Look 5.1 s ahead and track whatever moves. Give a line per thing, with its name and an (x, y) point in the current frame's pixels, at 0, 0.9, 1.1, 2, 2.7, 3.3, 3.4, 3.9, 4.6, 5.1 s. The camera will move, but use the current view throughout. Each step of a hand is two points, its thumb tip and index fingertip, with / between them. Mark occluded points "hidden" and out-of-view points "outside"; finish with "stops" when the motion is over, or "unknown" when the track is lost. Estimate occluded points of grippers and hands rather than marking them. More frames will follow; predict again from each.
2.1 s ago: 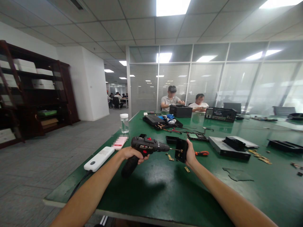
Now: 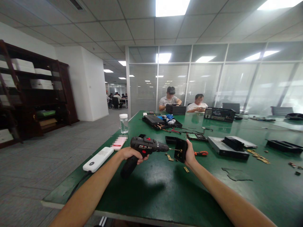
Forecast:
black cordless drill: (144, 147) (143, 146) (143, 146) (139, 142) (140, 142) (138, 142) (138, 141) (138, 141) (143, 144) (145, 149)
black plastic housing with brass contacts: (181, 150) (181, 149) (182, 149) (189, 145) (204, 172) (175, 153) (176, 155) (168, 155) (183, 150) (185, 148)
left hand: (141, 159)/(147, 157) (143, 154)/(149, 156) (142, 155)/(149, 157) (138, 150)/(146, 152) (138, 151)/(146, 152) (136, 150)/(144, 152) (135, 150)/(144, 151) (135, 150)/(143, 149) (142, 155)/(148, 154) (143, 159)/(149, 159)
right hand: (187, 141)/(180, 144) (188, 140)/(181, 143) (188, 140)/(180, 142) (195, 139)/(188, 139) (209, 159)/(200, 164) (183, 146)/(177, 148) (184, 147)/(177, 149) (175, 148)/(168, 151) (190, 143)/(181, 143) (194, 143)/(185, 142)

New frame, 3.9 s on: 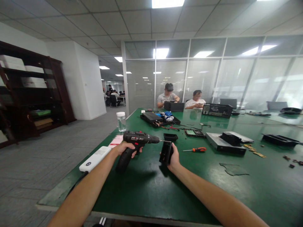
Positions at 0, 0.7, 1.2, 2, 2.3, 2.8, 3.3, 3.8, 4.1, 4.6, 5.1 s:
black cordless drill: (135, 139) (141, 143) (143, 147) (144, 148) (145, 149) (146, 151) (148, 151) (146, 148) stops
black plastic housing with brass contacts: (166, 153) (181, 147) (184, 145) (183, 145) (185, 145) (186, 144) (187, 145) (183, 144) (181, 145) stops
left hand: (133, 149)/(141, 147) (140, 154)/(146, 152) (140, 158)/(147, 158) (144, 160)/(150, 157) (146, 162)/(151, 159) (147, 163)/(153, 159) (148, 165)/(153, 161) (146, 162)/(152, 159) (142, 161)/(149, 159) stops
right hand: (173, 145)/(166, 148) (188, 140)/(179, 140) (192, 140)/(184, 139) (191, 140)/(183, 139) (193, 140)/(185, 139) (196, 139)/(187, 138) (197, 139)/(189, 137) (190, 137)/(183, 138) (188, 138)/(183, 140) stops

